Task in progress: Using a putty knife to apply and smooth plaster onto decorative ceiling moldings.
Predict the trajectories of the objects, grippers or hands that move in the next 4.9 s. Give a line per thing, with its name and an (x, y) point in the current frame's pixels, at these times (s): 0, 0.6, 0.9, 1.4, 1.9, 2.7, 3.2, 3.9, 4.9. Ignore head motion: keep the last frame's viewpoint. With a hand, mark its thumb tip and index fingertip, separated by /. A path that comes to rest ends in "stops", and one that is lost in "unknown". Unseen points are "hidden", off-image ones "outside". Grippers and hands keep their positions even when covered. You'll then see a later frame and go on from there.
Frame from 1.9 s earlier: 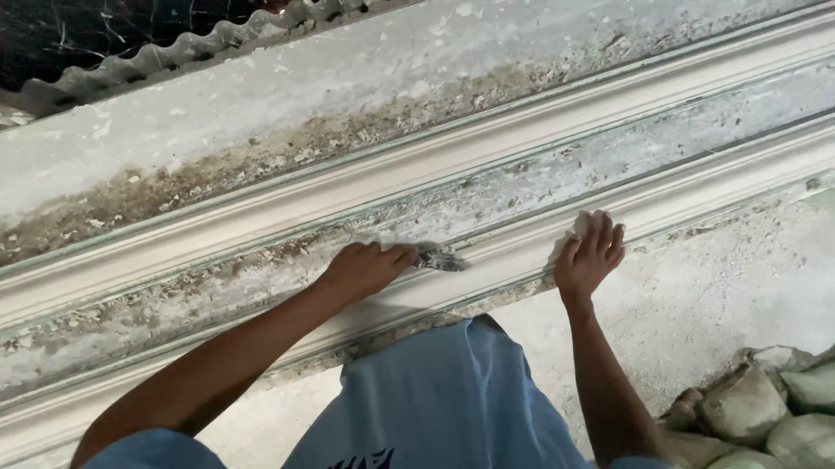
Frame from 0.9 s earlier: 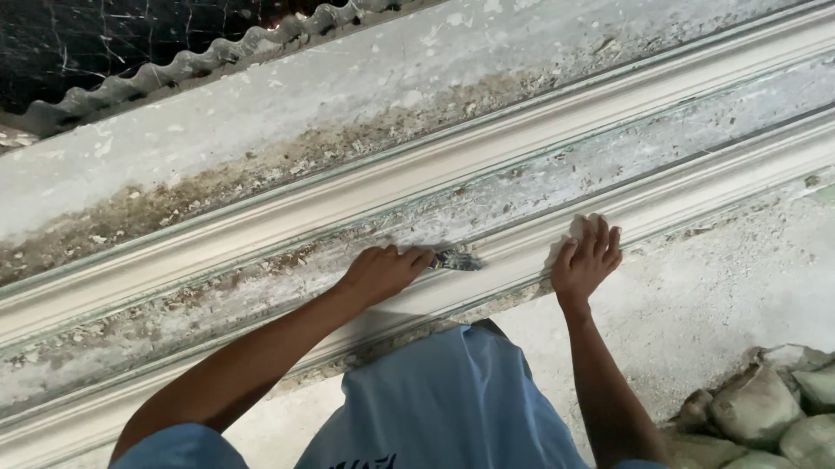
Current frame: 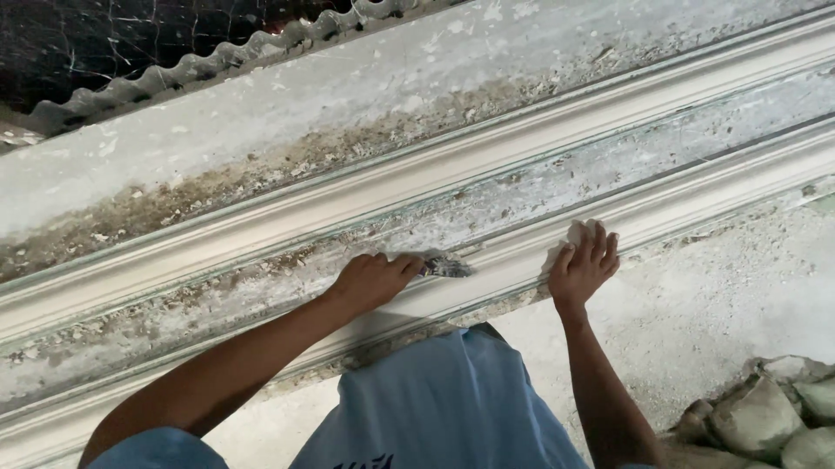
plaster-stained putty knife: (428, 266) (429, 264) (492, 248) (500, 250) (426, 266) (435, 266) (470, 247) (481, 250) (561, 230)
left hand: (400, 273)/(415, 261) (403, 272)/(417, 258) (470, 254)/(481, 242) (471, 256)/(484, 241) (404, 270)/(419, 255) (401, 281)/(424, 263) (444, 258)/(455, 247) (452, 262)/(470, 246) (532, 238)/(551, 224)
right hand: (568, 245)/(580, 225) (567, 248)/(581, 226) (568, 253)/(581, 233) (568, 257)/(581, 235) (555, 304)/(564, 282) (605, 304)/(609, 282) (638, 230)/(656, 208) (651, 219)/(669, 203) (653, 219)/(674, 203)

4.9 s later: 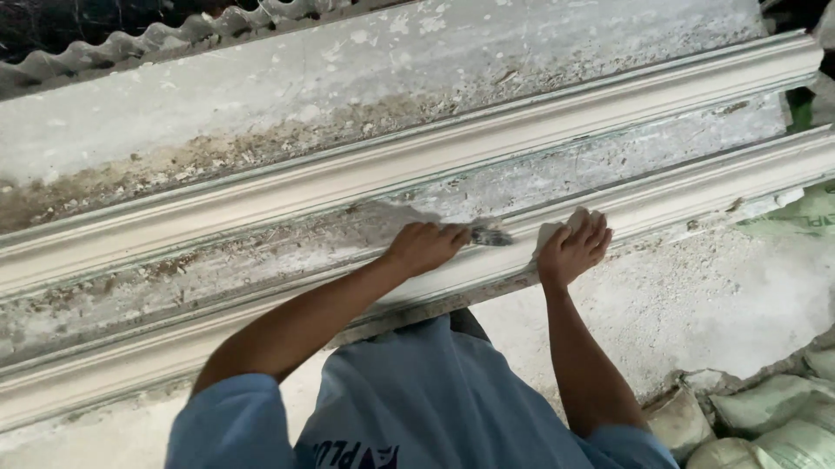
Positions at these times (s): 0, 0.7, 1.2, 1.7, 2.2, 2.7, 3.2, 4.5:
plaster-stained putty knife: (474, 236) (494, 227) (509, 228) (505, 229) (511, 225) (524, 220) (588, 208) (613, 203)
left hand: (446, 243)/(464, 230) (481, 234)/(482, 226) (484, 228)/(499, 222) (484, 234)/(495, 225) (486, 229)/(498, 221) (497, 223)/(514, 212) (565, 215)/(577, 204) (591, 210)/(603, 196)
right hand: (564, 228)/(584, 214) (562, 230)/(582, 214) (563, 234)/(582, 217) (562, 235)/(589, 217) (560, 236)/(588, 219) (561, 233)/(591, 216) (649, 246)/(665, 226) (716, 207)/(733, 192)

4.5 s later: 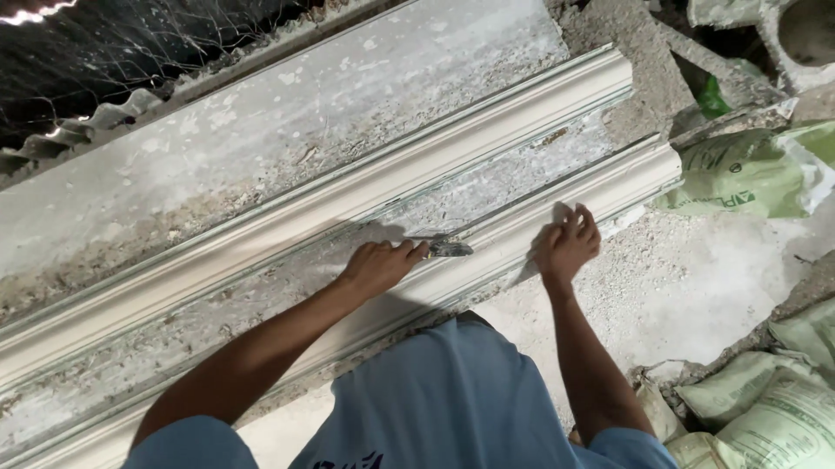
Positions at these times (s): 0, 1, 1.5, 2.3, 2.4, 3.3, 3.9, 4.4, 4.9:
plaster-stained putty knife: (433, 248) (444, 243) (438, 248) (501, 218) (524, 206) (542, 198) (585, 176) (613, 154) (640, 139)
left hand: (412, 260)/(422, 243) (412, 257)/(434, 241) (406, 260)/(428, 244) (475, 231)/(489, 217) (503, 213)/(516, 204) (512, 209)/(529, 196) (557, 184)/(571, 174) (592, 162)/(599, 152) (623, 144)/(623, 141)
right hand: (556, 223)/(568, 206) (623, 253)/(646, 249) (580, 205)/(601, 191) stops

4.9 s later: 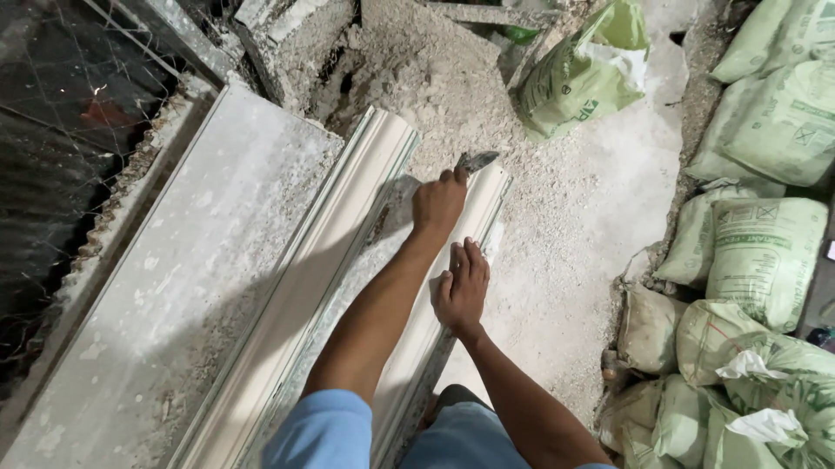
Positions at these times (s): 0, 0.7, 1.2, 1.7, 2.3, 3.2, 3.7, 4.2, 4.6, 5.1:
plaster-stained putty knife: (467, 167) (397, 205) (323, 389) outside outside outside outside outside outside outside
left hand: (455, 178)/(454, 174) (397, 214)/(402, 223) (333, 430)/(313, 403) outside outside outside outside outside outside outside
right hand: (445, 271)/(455, 243) (441, 273)/(451, 246) (443, 264)/(448, 239) (414, 283)/(419, 278) outside outside outside outside outside outside

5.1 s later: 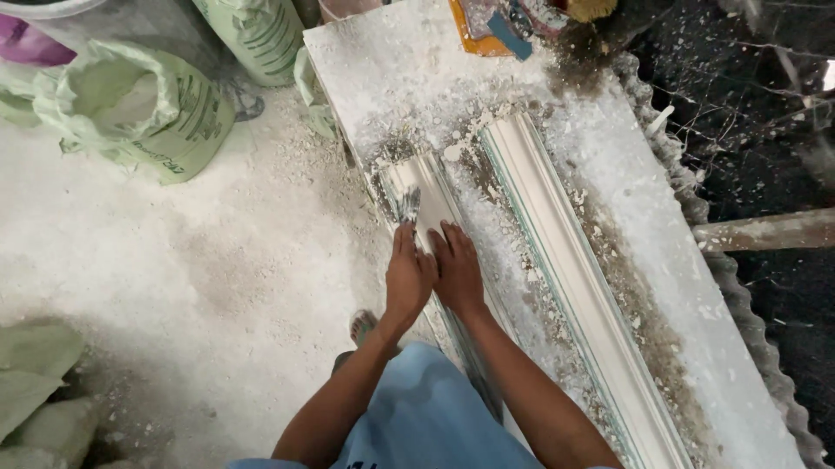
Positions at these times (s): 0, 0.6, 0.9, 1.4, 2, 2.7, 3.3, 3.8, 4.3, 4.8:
plaster-stained putty knife: (408, 218) (400, 206) (399, 199) (404, 213) (385, 189) (361, 175) (358, 163) (363, 170) (355, 157) (366, 180)
left hand: (421, 255)/(411, 223) (412, 243)/(404, 213) (411, 235)/(405, 207) (415, 247)/(409, 220) (393, 201)/(383, 176) (336, 183)/(354, 171) (333, 154)/(339, 161) (331, 156)/(340, 167) (325, 143)/(339, 154) (336, 169)/(342, 173)
right hand: (428, 256)/(431, 229) (427, 253)/(431, 226) (427, 254)/(429, 227) (427, 250)/(428, 224) (425, 250)/(427, 225) (425, 257)/(439, 228) (438, 340)/(465, 333) (427, 346)/(459, 359) (426, 346)/(457, 354) (424, 344)/(454, 354)

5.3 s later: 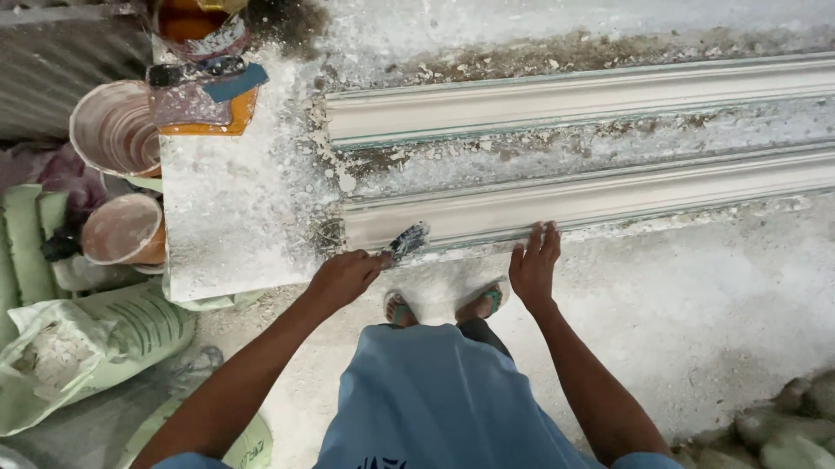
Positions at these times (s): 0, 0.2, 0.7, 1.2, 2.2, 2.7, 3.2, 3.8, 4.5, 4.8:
plaster-stained putty knife: (394, 250) (386, 252) (424, 247) (439, 243) (449, 243) (467, 238) (497, 233) (495, 227) (484, 230) (502, 229)
left hand: (380, 273)/(381, 269) (372, 271)/(377, 270) (408, 267)/(414, 263) (423, 265)/(422, 265) (434, 263)/(437, 260) (455, 256)/(455, 256) (484, 252)/(482, 254) (483, 245)/(478, 248) (474, 250)/(473, 249) (490, 247)/(490, 245)
right hand: (517, 246)/(536, 222) (518, 245)/(537, 223) (518, 247)/(539, 224) (518, 249)/(537, 227) (516, 249)/(537, 227) (514, 249)/(536, 226) (516, 246)/(538, 225) (523, 251)/(537, 223) (611, 225)/(639, 204) (612, 227)/(639, 207)

